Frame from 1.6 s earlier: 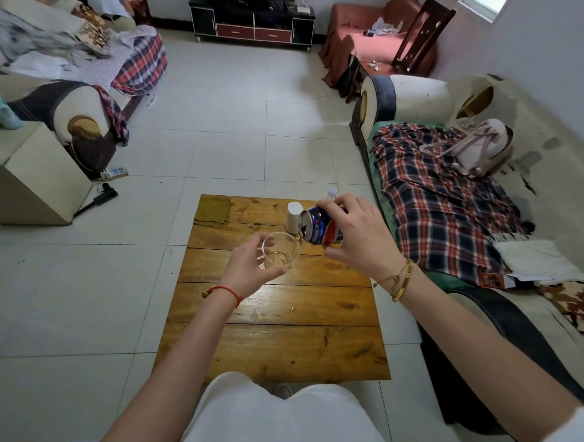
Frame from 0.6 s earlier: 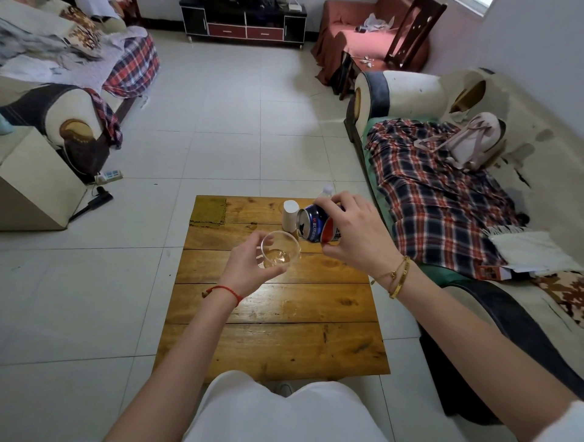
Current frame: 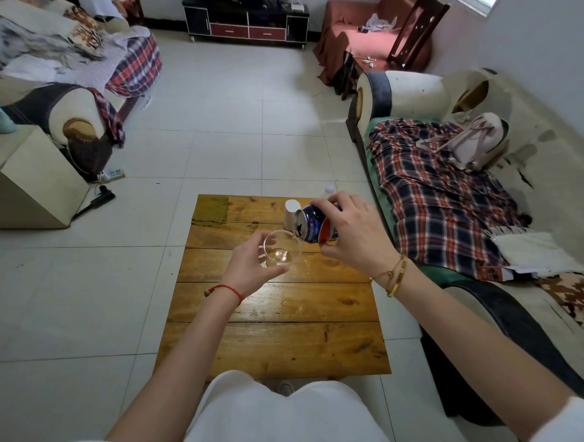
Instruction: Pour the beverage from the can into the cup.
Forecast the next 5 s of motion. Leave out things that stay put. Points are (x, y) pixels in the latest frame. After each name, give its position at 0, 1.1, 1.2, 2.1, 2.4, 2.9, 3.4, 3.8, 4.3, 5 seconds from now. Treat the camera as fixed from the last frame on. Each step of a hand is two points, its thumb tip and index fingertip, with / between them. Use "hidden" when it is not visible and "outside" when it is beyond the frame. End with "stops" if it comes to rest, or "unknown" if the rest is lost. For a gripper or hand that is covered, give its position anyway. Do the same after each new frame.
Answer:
blue Pepsi can: (318, 224) (318, 222) (319, 222) (318, 219) (318, 218) (318, 215) (324, 224) (335, 271) (331, 299) (329, 302)
clear plastic cup: (281, 250) (285, 249) (285, 249) (287, 250) (287, 250) (288, 249) (274, 240) (254, 268) (262, 300) (262, 303)
left hand: (292, 268)/(277, 237) (295, 267)/(282, 237) (295, 267)/(282, 238) (296, 268)/(284, 238) (296, 269)/(284, 238) (296, 267)/(285, 237) (285, 255)/(269, 229) (264, 280)/(248, 262) (272, 309)/(256, 294) (271, 321)/(253, 314)
right hand: (319, 242)/(316, 201) (323, 241)/(316, 198) (323, 241)/(316, 199) (326, 237)/(316, 198) (327, 236)/(316, 197) (327, 232)/(315, 193) (312, 235)/(325, 205) (325, 280)/(341, 261) (321, 307)/(335, 291) (323, 311)/(338, 294)

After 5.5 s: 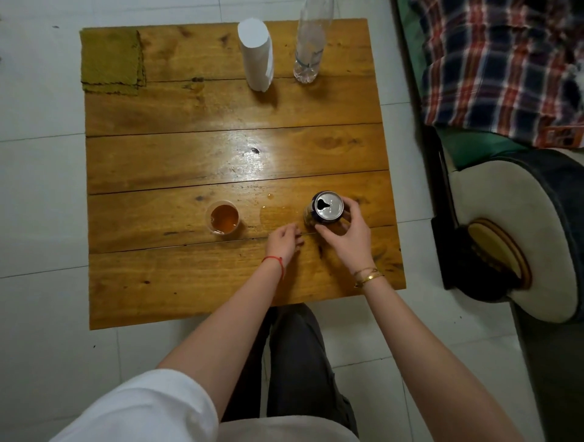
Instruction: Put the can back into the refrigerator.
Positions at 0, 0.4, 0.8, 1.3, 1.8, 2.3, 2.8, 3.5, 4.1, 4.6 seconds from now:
blue Pepsi can: (325, 211) (309, 213) (221, 235) outside outside outside hidden hidden hidden hidden
left hand: (293, 227)/(298, 226) (285, 224)/(297, 231) (199, 255)/(220, 257) outside outside outside unknown
right hand: (315, 225)/(336, 198) (300, 238)/(321, 194) (222, 263)/(224, 200) outside outside unknown

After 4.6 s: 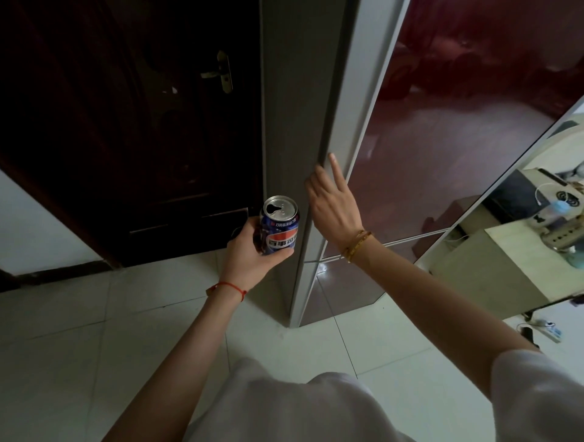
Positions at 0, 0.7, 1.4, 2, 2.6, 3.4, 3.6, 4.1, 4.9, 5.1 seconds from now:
blue Pepsi can: (279, 225) (289, 242) (428, 291) (561, 331) outside outside outside outside outside outside
dark red upper refrigerator door: (433, 123) (469, 132) (568, 222) outside outside outside outside outside outside outside
left hand: (293, 252)/(273, 221) (306, 271)/(285, 232) (413, 323)/(415, 269) (525, 365)/(531, 306) outside outside outside outside outside outside
right hand: (317, 199)/(313, 179) (346, 225)/(338, 204) (479, 332)/(557, 330) outside outside outside outside outside outside outside

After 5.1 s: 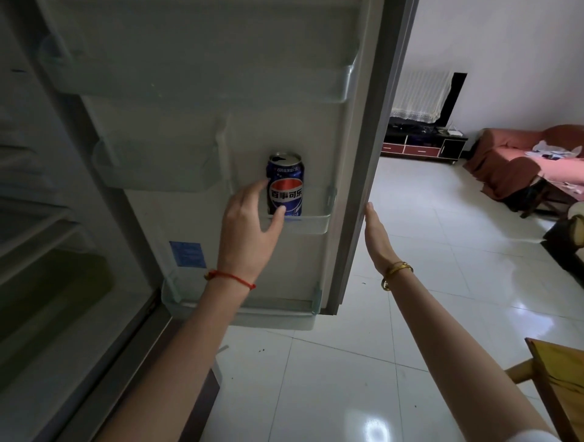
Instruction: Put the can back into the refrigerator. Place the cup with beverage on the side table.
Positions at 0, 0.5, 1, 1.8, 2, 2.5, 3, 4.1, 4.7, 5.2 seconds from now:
dark red upper refrigerator door: (233, 150) (236, 158) (260, 218) (104, 327) (52, 327) outside outside outside outside hidden
left hand: (280, 206)/(263, 181) (332, 295)/(302, 251) (304, 347)/(259, 316) outside outside outside outside outside outside outside
right hand: (370, 205)/(366, 202) (377, 230)/(365, 237) (376, 302)/(363, 279) outside/(166, 437) outside outside outside outside/(101, 410) outside outside

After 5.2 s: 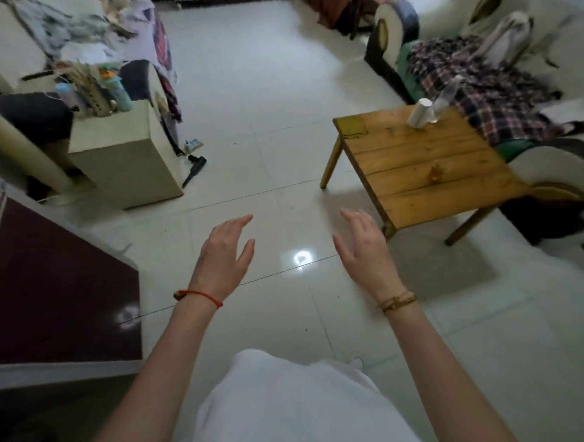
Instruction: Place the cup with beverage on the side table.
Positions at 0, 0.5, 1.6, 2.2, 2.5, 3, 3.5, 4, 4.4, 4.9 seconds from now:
clear plastic cup: (436, 173) (436, 173) (436, 173) (436, 173) (436, 173) (437, 173) (454, 157) (482, 141) (465, 150) (380, 176)
left hand: (251, 240)/(249, 218) (431, 224)/(431, 202) (494, 133)/(487, 123) (479, 143)/(462, 131) (459, 164)/(438, 154) (446, 174)/(433, 166) (467, 156)/(453, 147) (508, 138)/(481, 131) (489, 148)/(462, 142) (408, 170)/(376, 167)
right hand: (336, 234)/(343, 211) (519, 245)/(523, 224) (545, 142)/(542, 136) (502, 142)/(494, 141) (478, 155)/(470, 157) (448, 169)/(442, 172) (462, 156)/(457, 160) (494, 140)/(489, 146) (475, 146)/(480, 152) (393, 172)/(397, 178)

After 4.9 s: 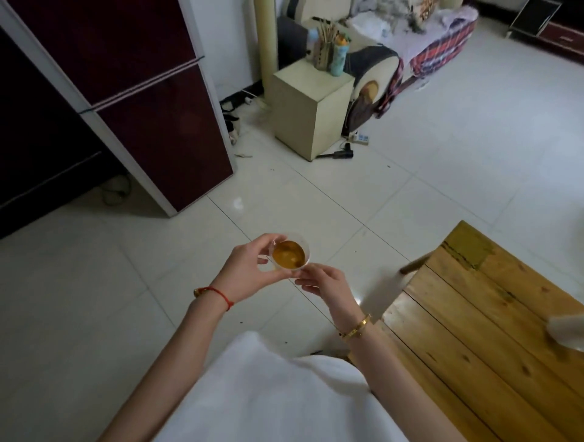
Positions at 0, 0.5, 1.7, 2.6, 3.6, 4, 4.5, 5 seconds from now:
clear plastic cup: (289, 253) (254, 173) (276, 21) (306, 22) (313, 73) (312, 75) (313, 62) (313, 62)
left hand: (296, 273)/(288, 238) (255, 182)/(250, 158) (274, 21)/(277, 12) (305, 19)/(309, 14) (311, 72)/(315, 68) (311, 75)/(313, 70) (305, 39)/(310, 35) (315, 13)/(323, 11)
right hand: (309, 268)/(295, 272) (272, 184)/(260, 189) (283, 30)/(275, 31) (310, 28)/(305, 31) (315, 76)/(313, 78) (315, 78)/(315, 81) (328, 45)/(334, 51) (332, 18)/(340, 23)

